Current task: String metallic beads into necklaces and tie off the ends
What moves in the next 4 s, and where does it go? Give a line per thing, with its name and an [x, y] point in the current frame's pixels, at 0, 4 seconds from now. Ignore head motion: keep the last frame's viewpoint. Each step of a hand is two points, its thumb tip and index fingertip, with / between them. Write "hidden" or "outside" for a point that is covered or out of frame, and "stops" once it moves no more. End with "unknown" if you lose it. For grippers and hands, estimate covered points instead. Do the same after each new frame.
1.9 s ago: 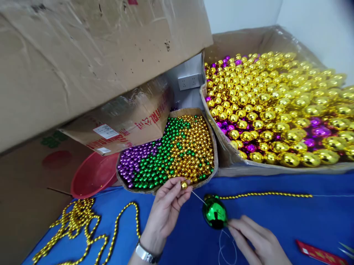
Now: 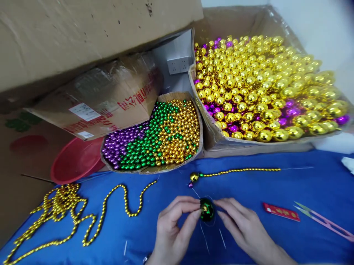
large green bead: [207, 211] [177, 199]
small gold bead: [203, 210] [189, 210]
left hand: [198, 212]/[202, 209] [159, 207]/[163, 195]
right hand: [220, 216]/[211, 207] [240, 241]/[221, 229]

